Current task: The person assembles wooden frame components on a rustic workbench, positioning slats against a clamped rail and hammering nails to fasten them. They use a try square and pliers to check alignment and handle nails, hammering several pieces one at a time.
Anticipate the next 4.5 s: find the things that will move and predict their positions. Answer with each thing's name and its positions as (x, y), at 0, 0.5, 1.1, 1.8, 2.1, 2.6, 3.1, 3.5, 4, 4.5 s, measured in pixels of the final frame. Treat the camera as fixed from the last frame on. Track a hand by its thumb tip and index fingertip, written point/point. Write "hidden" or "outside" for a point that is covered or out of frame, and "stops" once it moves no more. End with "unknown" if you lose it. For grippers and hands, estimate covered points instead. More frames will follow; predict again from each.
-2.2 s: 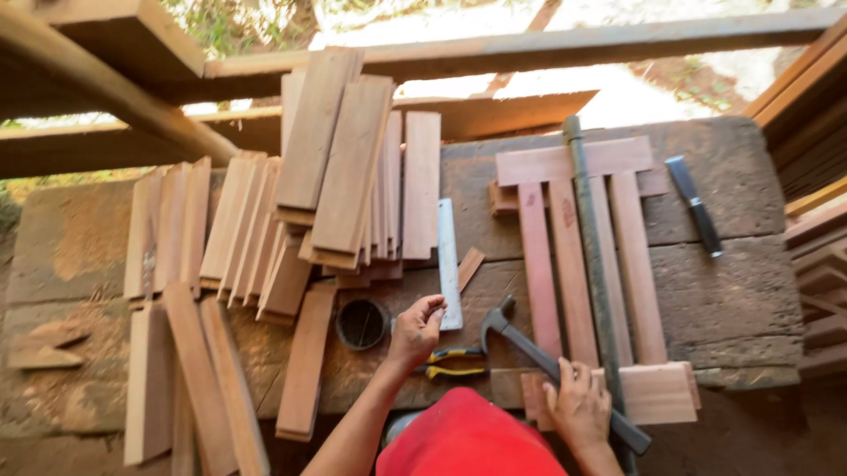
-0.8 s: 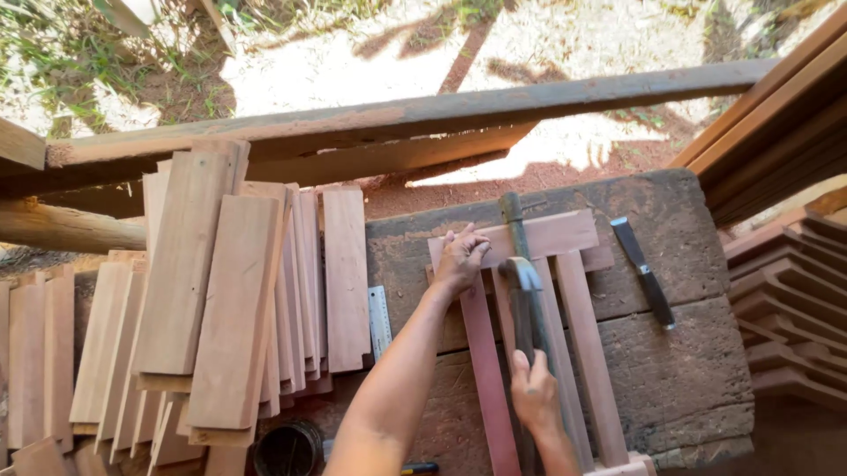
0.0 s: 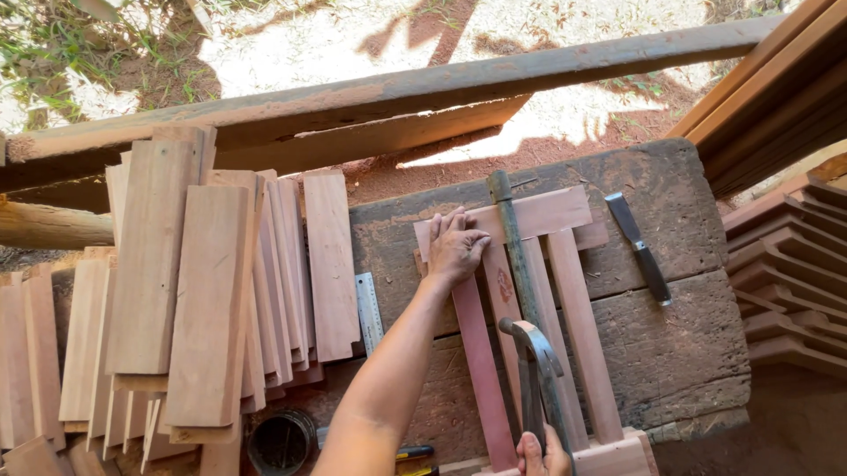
claw hammer: (532, 390) (536, 388) (525, 302) (559, 305) (522, 300) (519, 296) (525, 289) (525, 290) (523, 289) (516, 345)
left hand: (487, 238)/(488, 239) (488, 238)/(488, 241) (490, 242)/(487, 242) (448, 228)/(463, 218) (449, 219)/(447, 214) (447, 214)/(449, 210) (446, 208)/(451, 211) (449, 211)/(449, 208) (447, 209)/(453, 211) (424, 262)/(426, 267)
right hand: (533, 436)/(526, 428) (541, 434)/(532, 430) (521, 337)/(525, 328) (543, 349)/(543, 343) (514, 329)/(523, 326) (512, 327)/(521, 326) (514, 318)/(522, 326) (511, 318)/(523, 326) (515, 319)/(518, 334) (512, 396)/(536, 377)

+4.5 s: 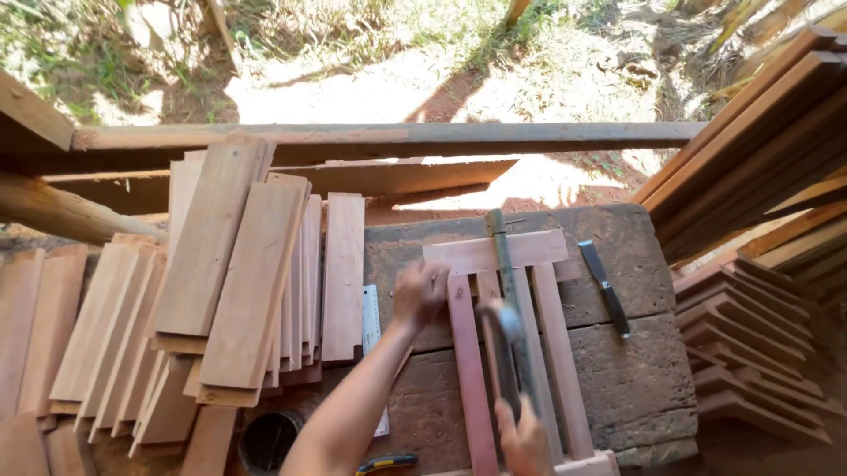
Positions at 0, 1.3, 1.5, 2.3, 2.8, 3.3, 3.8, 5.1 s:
claw hammer: (504, 370) (478, 451) stops
yellow-handled pliers: (381, 464) outside (363, 474) outside outside outside outside outside
small nail: hidden hidden hidden (290, 436) (388, 470) outside (401, 472) hidden
left hand: (445, 268)/(443, 275) (287, 422)/(290, 416) (289, 417)/(292, 411) (279, 436)/(286, 430) outside/(382, 459) outside/(386, 473) outside/(388, 475) outside
right hand: (500, 410)/(521, 399) (395, 464)/(381, 439) (390, 470)/(398, 443) outside/(418, 469) outside/(396, 458) outside/(390, 475) outside/(402, 466) outside

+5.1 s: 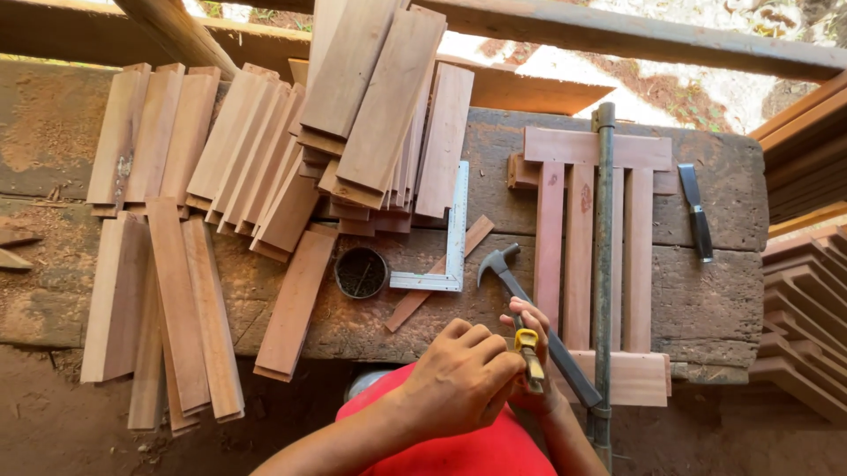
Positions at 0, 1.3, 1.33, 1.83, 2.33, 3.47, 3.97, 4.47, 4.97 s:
claw hammer: (539, 324) (539, 324) (539, 324) (539, 324) (539, 324) hidden hidden (619, 323) (628, 324)
yellow-handled pliers: (528, 352) (493, 326) (493, 326) (479, 344) (465, 319) hidden hidden (533, 292) (533, 292)
left hand: (517, 373)/(515, 368) (494, 329)/(494, 322) (494, 330)/(494, 324) (467, 333)/(458, 340) (423, 314)/(428, 337) (597, 166)/(601, 158) (635, 163)/(632, 160) (627, 169)/(621, 169) (624, 165)/(622, 165)
right hand: (492, 358)/(521, 315) (486, 358)/(483, 327) (486, 356)/(482, 332) (477, 363)/(483, 349) (468, 341)/(488, 320) unknown

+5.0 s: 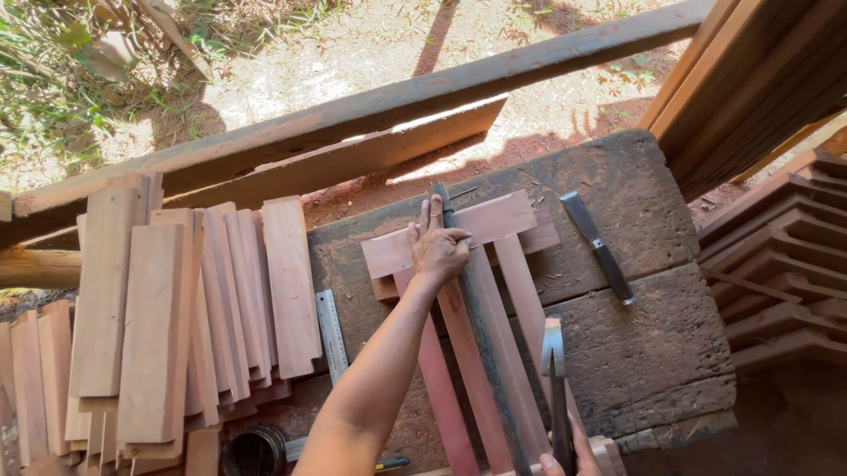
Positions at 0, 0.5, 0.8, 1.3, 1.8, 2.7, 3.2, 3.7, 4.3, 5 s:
claw hammer: (559, 399) (552, 361) (514, 301) (502, 295) (501, 294) (501, 305) (482, 289) (468, 289) (475, 282) (482, 290)
left hand: (467, 240)/(470, 235) (469, 243)/(470, 239) (470, 245)/(471, 243) (473, 244)/(470, 246) (468, 248)/(469, 244) (430, 254)/(414, 227) (432, 252)/(416, 226) (433, 250)/(415, 223) (433, 251)/(417, 225) (437, 254)/(422, 231)
right hand: (551, 450)/(567, 411) (539, 414)/(550, 383) (522, 342)/(533, 307) (516, 335)/(524, 299) (517, 332)/(524, 299) (513, 339)/(530, 300) (505, 323)/(517, 284) (501, 314)/(510, 277) (504, 314)/(514, 278) (511, 312)/(517, 283)

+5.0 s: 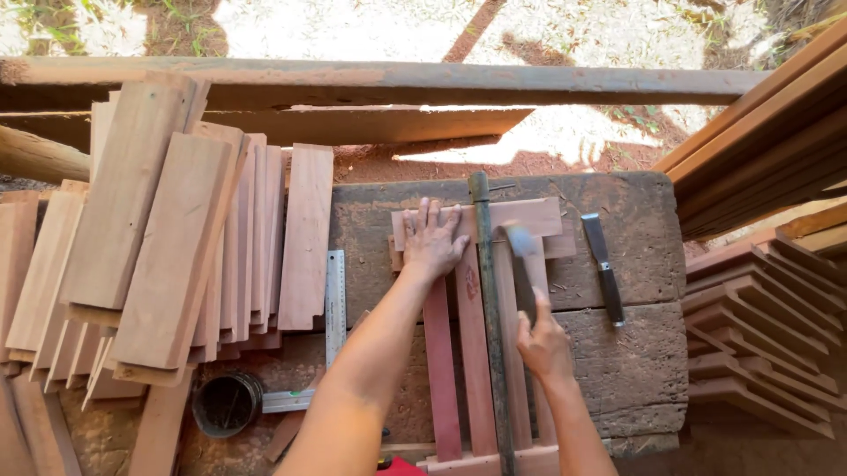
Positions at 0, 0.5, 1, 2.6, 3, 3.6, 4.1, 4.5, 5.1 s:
claw hammer: (525, 291) (542, 357) (423, 419) (391, 383) stops
long thin metal blade: hidden hidden hidden outside outside outside outside (568, 359) (553, 328)
left hand: (466, 240)/(455, 211) (426, 256)/(431, 256) (299, 453)/(299, 458) outside unknown
right hand: (524, 316)/(538, 290) (535, 411)/(556, 372) outside/(426, 443) outside outside outside outside (550, 310)/(557, 288) (521, 280)/(525, 258)

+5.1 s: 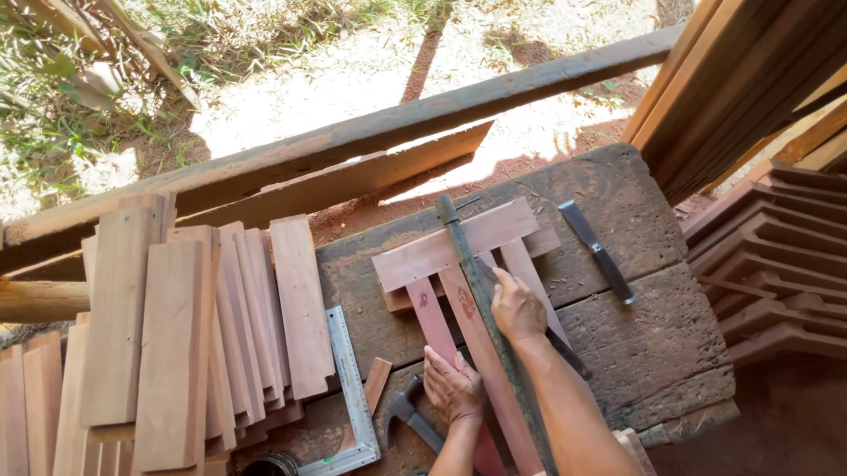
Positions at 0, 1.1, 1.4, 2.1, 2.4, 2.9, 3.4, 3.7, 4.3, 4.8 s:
long thin metal blade: (536, 323) (552, 316) (556, 312) (557, 310) (553, 312) (564, 300) (579, 300) (578, 298) (601, 242) (604, 240)
right hand: (501, 290)/(498, 270) (511, 285)/(501, 266) (516, 281)/(508, 262) (515, 280)/(507, 264) (510, 282)/(501, 266) (515, 287)/(502, 273) (546, 270)/(543, 252) (538, 270)/(534, 253) (553, 243)/(538, 240) (556, 243)/(539, 243)

